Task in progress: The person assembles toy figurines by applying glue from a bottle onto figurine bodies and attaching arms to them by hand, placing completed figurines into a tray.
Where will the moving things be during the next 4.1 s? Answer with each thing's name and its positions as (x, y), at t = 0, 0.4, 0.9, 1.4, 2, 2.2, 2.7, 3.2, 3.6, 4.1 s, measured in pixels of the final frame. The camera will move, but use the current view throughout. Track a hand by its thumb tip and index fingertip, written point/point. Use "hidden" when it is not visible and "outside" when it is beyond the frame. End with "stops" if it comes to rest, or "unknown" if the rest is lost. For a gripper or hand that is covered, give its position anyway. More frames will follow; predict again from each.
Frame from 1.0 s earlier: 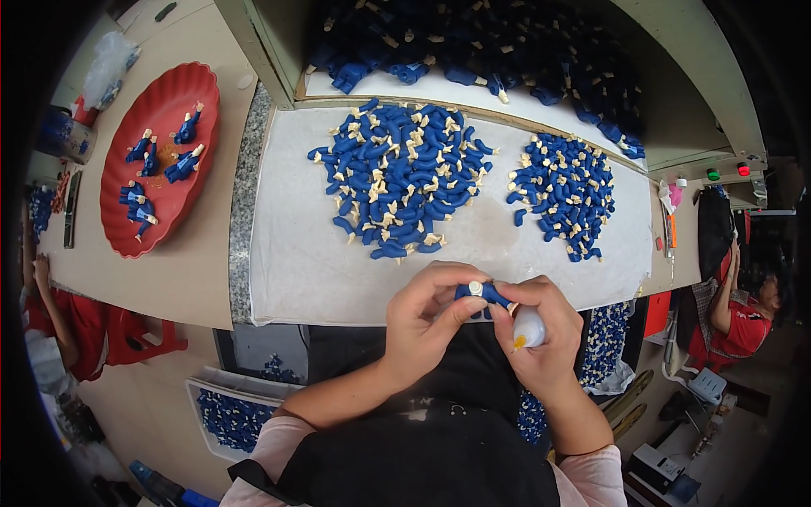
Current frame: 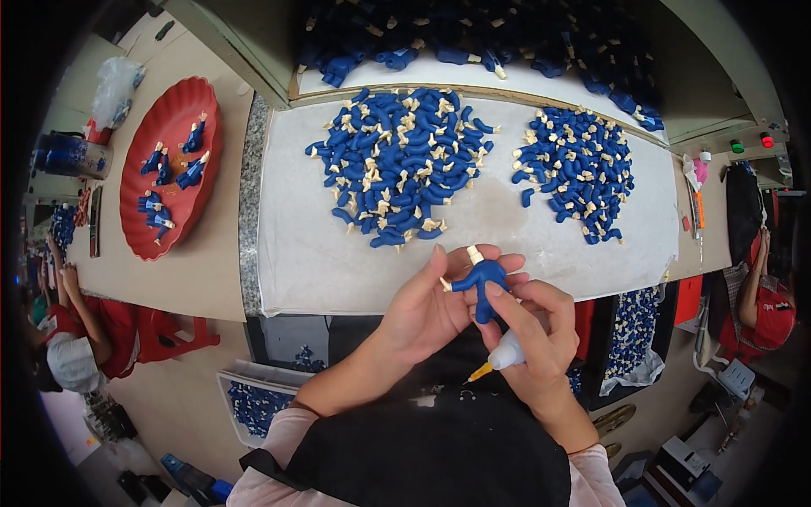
blue suited toy figurine: (485, 279) (484, 293) (501, 286) (475, 291) (479, 286) (473, 288) (476, 277) (479, 273) (407, 252) hidden
white glue bottle with yellow nozzle: (509, 351) (511, 371) (556, 317) (532, 323) (533, 324) (516, 329) (540, 319) (539, 305) (546, 305) (559, 311)
left hand: (449, 256)/(487, 244) (459, 288)/(495, 268) (469, 285)/(500, 252) (435, 288)/(488, 253) (443, 275)/(486, 254) (473, 287)/(482, 248) (478, 290)/(482, 252) (475, 286)/(477, 253) (413, 261)/(409, 223) (314, 202)/(306, 172)
right hand: (486, 316)/(497, 287) (496, 326)/(488, 311) (521, 313)/(518, 272) (500, 323)/(495, 284) (495, 319)/(497, 285) (476, 326)/(501, 285) (503, 298)/(510, 277) (497, 294)/(508, 277) (500, 293)/(519, 249) (523, 304)/(537, 264)

